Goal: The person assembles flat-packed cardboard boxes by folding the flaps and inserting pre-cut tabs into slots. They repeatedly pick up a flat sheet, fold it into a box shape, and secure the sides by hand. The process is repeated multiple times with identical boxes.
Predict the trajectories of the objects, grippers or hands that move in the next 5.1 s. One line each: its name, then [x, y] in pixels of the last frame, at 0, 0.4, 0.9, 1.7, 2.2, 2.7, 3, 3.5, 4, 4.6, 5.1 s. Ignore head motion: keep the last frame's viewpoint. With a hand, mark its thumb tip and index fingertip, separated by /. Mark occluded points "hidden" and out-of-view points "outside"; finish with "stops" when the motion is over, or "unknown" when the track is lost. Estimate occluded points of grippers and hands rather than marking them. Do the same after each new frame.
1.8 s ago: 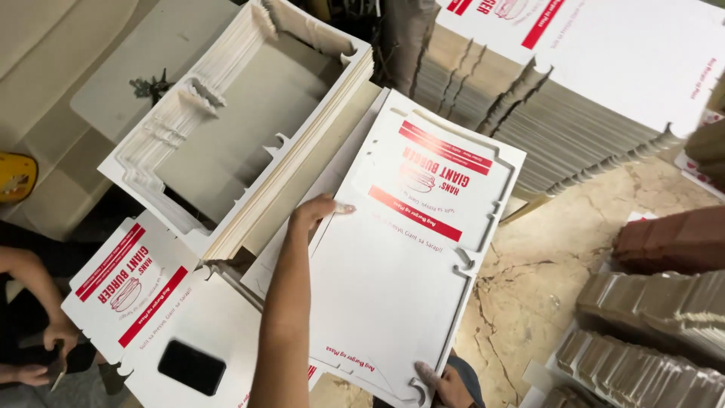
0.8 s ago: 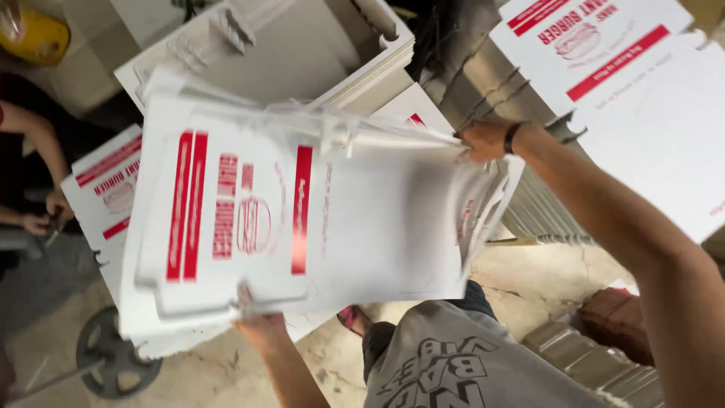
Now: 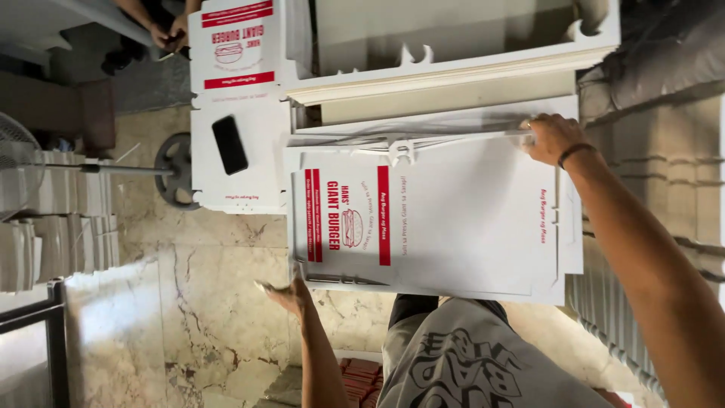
stack of printed white burger box sheets: [425, 215] [431, 214] [416, 196] [421, 205] [418, 201] [413, 194] [410, 196] [409, 194] [404, 190] [385, 190] [403, 195]
left hand: [303, 260]/[269, 276] [337, 158]/[342, 145] [359, 155]/[367, 138] [365, 141]/[365, 136] [372, 151]/[370, 140] [353, 146]/[358, 130] [340, 155]/[340, 137] [320, 159]/[321, 144] [304, 146]/[309, 139] [322, 210]/[317, 173] [336, 182]/[340, 171]
right hand: [522, 145]/[528, 132] [475, 146]/[482, 136] [453, 177]/[453, 174] [466, 139]/[476, 137] [461, 135]/[457, 128] [454, 146]/[456, 140] [446, 145]/[443, 138] [446, 160]/[445, 143] [389, 139]/[397, 139] [398, 164]/[397, 165] [395, 201]/[399, 200]

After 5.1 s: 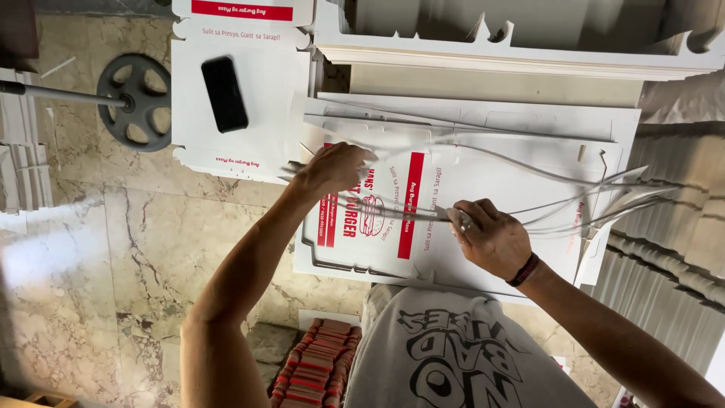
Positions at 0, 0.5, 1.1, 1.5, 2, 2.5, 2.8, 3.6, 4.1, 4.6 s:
left hand: [369, 176]/[372, 161] [366, 178]/[368, 178] [395, 138]/[387, 129] [394, 131]/[394, 125] [396, 121]/[399, 119] [397, 112]/[404, 112] [388, 115]/[391, 113] [366, 131]/[367, 128] [368, 141]/[369, 141] [352, 139]/[354, 136]
right hand: [453, 219]/[456, 218] [448, 209]/[452, 202] [466, 146]/[464, 132] [492, 141]/[501, 134] [498, 129]/[504, 126] [486, 138]/[492, 137] [476, 144]/[482, 143] [471, 159]/[469, 162] [466, 186]/[469, 194] [489, 154]/[489, 155]

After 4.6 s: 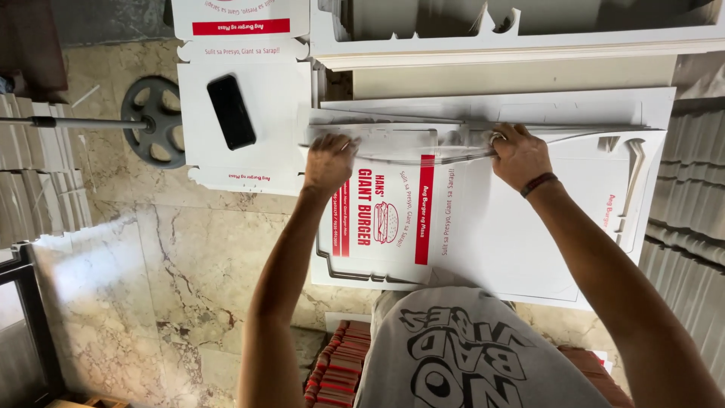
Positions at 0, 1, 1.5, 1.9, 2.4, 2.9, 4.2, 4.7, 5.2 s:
stack of printed white burger box sheets: [470, 212] [461, 210] [459, 210] [462, 207] [456, 214] [463, 205] [446, 201] [459, 202] [456, 197]
left hand: [353, 148]/[355, 145] [360, 157]/[358, 164] [351, 194]/[354, 196] [353, 135]/[354, 129] [350, 133]/[347, 124] [345, 145]/[341, 118] [551, 258]/[572, 226] [567, 279]/[592, 235] [554, 272]/[580, 245]
right hand: [498, 151]/[498, 153] [485, 151]/[493, 146] [500, 171]/[505, 172] [528, 135]/[536, 125] [547, 143]/[559, 123] [603, 292]/[604, 300] [588, 255]/[604, 261] [606, 279]/[605, 283] [572, 287]/[583, 290]

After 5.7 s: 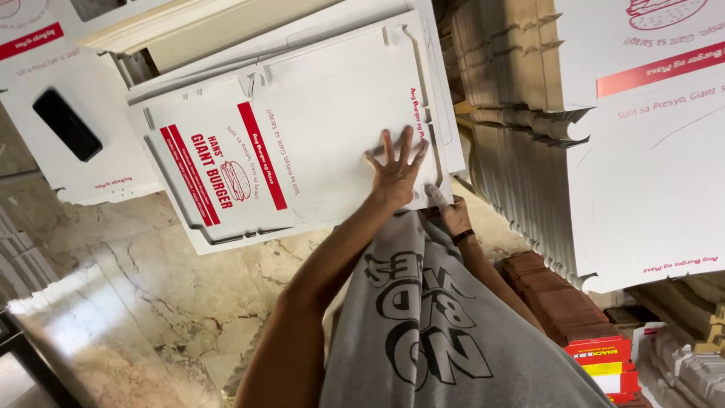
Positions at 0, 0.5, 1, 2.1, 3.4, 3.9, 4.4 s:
stack of printed white burger box sheets: [300, 142] [306, 145] [297, 159] [318, 150] [315, 151] [307, 161] [306, 150]
left hand: [407, 187]/[424, 145] [411, 180]/[430, 137] [418, 160]/[416, 122] [316, 207]/[329, 164] [282, 254]/[281, 236] [184, 131]/[174, 104] [171, 131]/[149, 115]
right hand: [432, 186]/[434, 196] [438, 184]/[435, 205] [434, 196]/[437, 213] [319, 219]/[330, 217] [337, 211]/[338, 218] [439, 172]/[448, 168] [451, 99]/[461, 95]

